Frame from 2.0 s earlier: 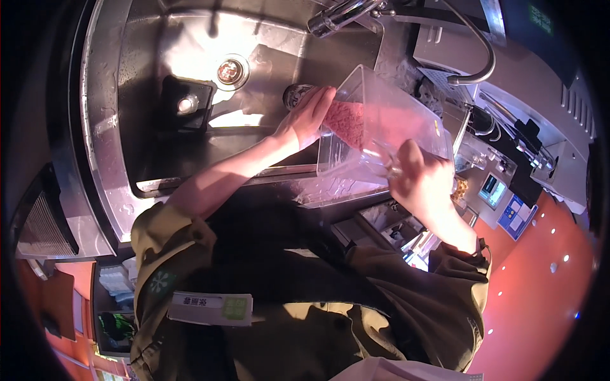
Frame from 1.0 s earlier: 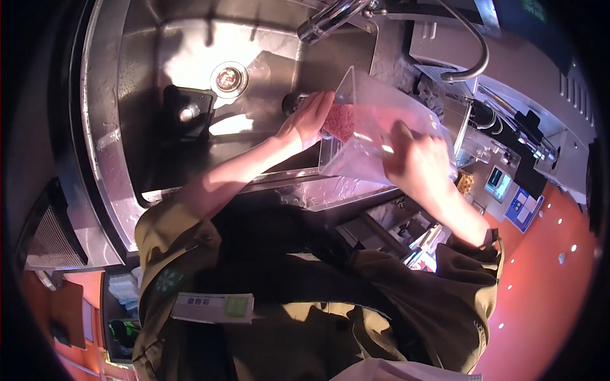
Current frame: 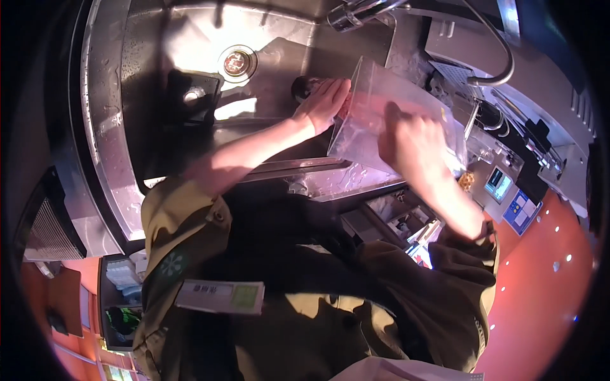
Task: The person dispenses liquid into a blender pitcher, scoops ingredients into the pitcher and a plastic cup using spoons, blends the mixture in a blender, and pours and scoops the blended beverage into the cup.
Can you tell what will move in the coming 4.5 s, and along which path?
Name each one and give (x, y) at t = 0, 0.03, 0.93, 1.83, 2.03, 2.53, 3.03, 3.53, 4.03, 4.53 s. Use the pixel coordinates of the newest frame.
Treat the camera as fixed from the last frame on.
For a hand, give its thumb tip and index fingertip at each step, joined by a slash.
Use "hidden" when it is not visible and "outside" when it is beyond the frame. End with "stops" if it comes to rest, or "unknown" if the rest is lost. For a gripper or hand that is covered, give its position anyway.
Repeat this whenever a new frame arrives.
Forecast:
clear plastic cup: (311, 92) (309, 93) (314, 95) (317, 94) (314, 95) (314, 91) (312, 93) (328, 104) (323, 101) (329, 105)
left hand: (333, 108)/(344, 80) (334, 108)/(345, 81) (338, 118)/(346, 82) (338, 111)/(342, 78) (333, 110)/(340, 81) (336, 112)/(339, 79) (335, 115)/(339, 80) (343, 122)/(342, 81) (332, 118)/(333, 74) (339, 118)/(335, 75)
right hand: (400, 137)/(400, 123) (399, 133)/(399, 121) (414, 138)/(417, 136) (399, 139)/(402, 140) (390, 145)/(392, 139) (399, 141)/(400, 141) (408, 141)/(408, 140) (410, 132)/(410, 131) stops

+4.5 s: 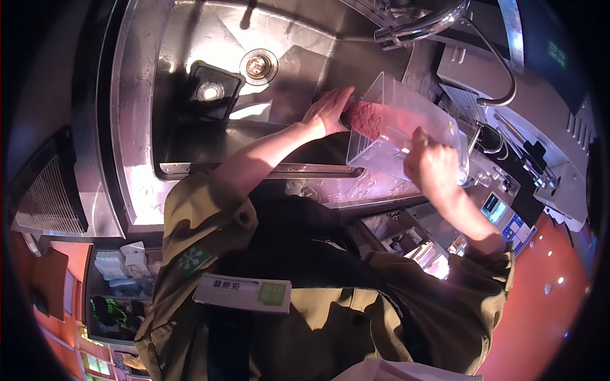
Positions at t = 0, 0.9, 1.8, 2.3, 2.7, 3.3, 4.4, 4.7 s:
clear blender pitcher: (404, 129) (404, 127) (407, 125) (399, 126) (400, 125) (402, 127) (422, 212) (422, 224)
clear plastic cup: (343, 112) hidden (345, 109) (338, 111) (338, 112) (341, 113) (420, 157) (416, 155)
right hand: (418, 143)/(420, 141) (418, 143)/(421, 136) (417, 136)/(420, 130) (411, 133)/(414, 129) (418, 138)/(420, 134) (413, 143)/(415, 138) (423, 247)/(428, 245) (407, 256)/(415, 252)

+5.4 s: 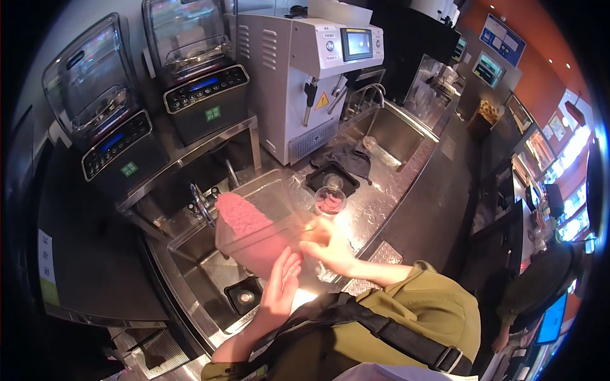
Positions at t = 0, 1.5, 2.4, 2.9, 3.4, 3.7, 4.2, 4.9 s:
clear blender pitcher: (262, 224) (294, 220) (327, 191) (320, 197) (319, 204) (315, 203) (310, 210) (316, 195)
black long-handled spoon: hidden hidden (343, 204) (359, 197) (348, 193) (364, 183) (315, 221) (330, 205)
left hand: (299, 282)/(293, 252) (291, 254)/(276, 263) (328, 204)/(311, 196) (320, 205)/(301, 190) (315, 211)/(298, 205) (314, 219)/(296, 210) (308, 235)/(300, 216) (319, 220)/(310, 203)

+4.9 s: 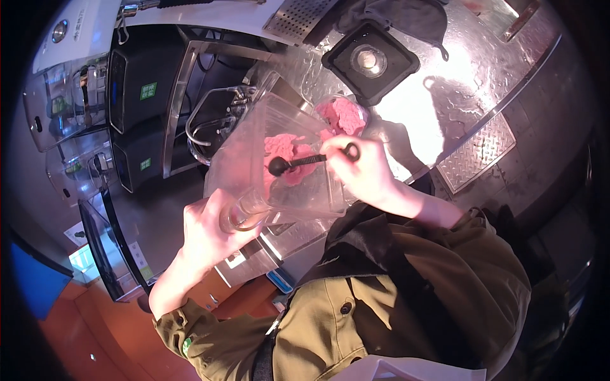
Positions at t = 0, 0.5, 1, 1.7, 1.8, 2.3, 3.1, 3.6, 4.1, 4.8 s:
clear blender pitcher: (272, 162) (271, 156) (268, 149) (262, 159) (263, 159) (260, 159) (260, 164) (269, 152) (263, 159) (260, 168)
black long-handled spoon: (311, 159) (333, 139) (333, 139) (359, 131) (356, 128) (349, 133) (264, 171) (318, 154) (368, 142) (371, 138)
left hand: (259, 221)/(234, 211) (254, 213)/(228, 198) (256, 197)/(233, 183) (248, 202)/(223, 187) (250, 201)/(225, 185) (243, 207)/(222, 193) (236, 235)/(217, 222) (248, 209)/(229, 194) (248, 206)/(219, 203) (242, 205)/(219, 204)
right hand: (329, 150)/(324, 151) (357, 130)/(346, 133) (361, 143)/(354, 135) (378, 136)/(378, 129) (372, 131)/(373, 125) (361, 139)/(360, 134) (267, 181)/(265, 176) (340, 161)/(335, 153) (400, 143)/(391, 140) (398, 144)/(392, 139)

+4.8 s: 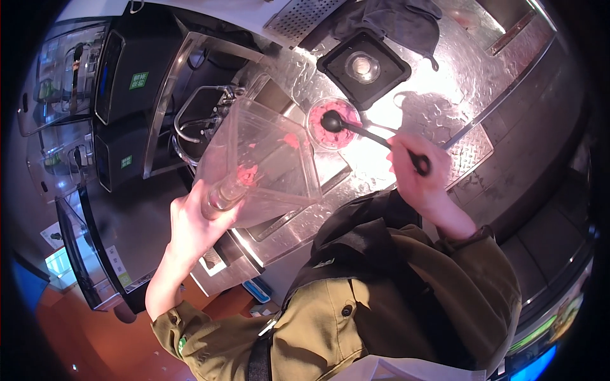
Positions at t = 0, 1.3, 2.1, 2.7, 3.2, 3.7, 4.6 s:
clear blender pitcher: (257, 164) (262, 173) (267, 144) (278, 126) (269, 157) (241, 200) (254, 148)
black long-handled spoon: (372, 137) (283, 189) (289, 130) (298, 114) (269, 166) (254, 209) (265, 155)
left hand: (237, 202)/(212, 200) (237, 215)/(225, 214) (280, 171)/(276, 175) (297, 151)/(293, 148) (279, 188)/(272, 188) (219, 231)/(208, 231) (207, 201)/(193, 205)
right hand: (397, 143)/(392, 139) (326, 218)/(308, 186) (354, 147)/(302, 101) (359, 140)/(313, 89) (302, 183)/(288, 167) (290, 224)/(277, 215) (289, 174)/(281, 172)

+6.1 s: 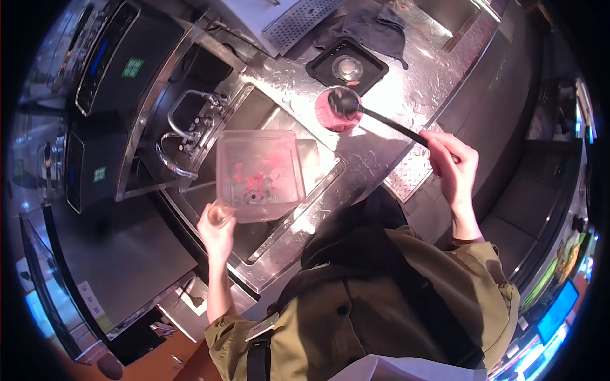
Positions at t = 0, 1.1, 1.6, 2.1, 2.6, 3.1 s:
clear blender pitcher: (258, 174) (273, 163) (276, 169) (267, 171) hidden hidden
clear plastic cup: (337, 110) (337, 110) (337, 110) (339, 112) (474, 200) (532, 316)
black long-handled spoon: (389, 122) (272, 149) hidden hidden hidden hidden
left hand: (232, 217)/(226, 210) (287, 181)/(283, 178) (283, 190)/(278, 186) (354, 132)/(346, 115) (456, 185)/(469, 160) (520, 307)/(537, 295)
right hand: (432, 143)/(423, 136) (231, 107)/(235, 100) (223, 119)/(213, 111) (422, 221)/(425, 210) (453, 245)/(458, 240) (437, 308)/(440, 308)

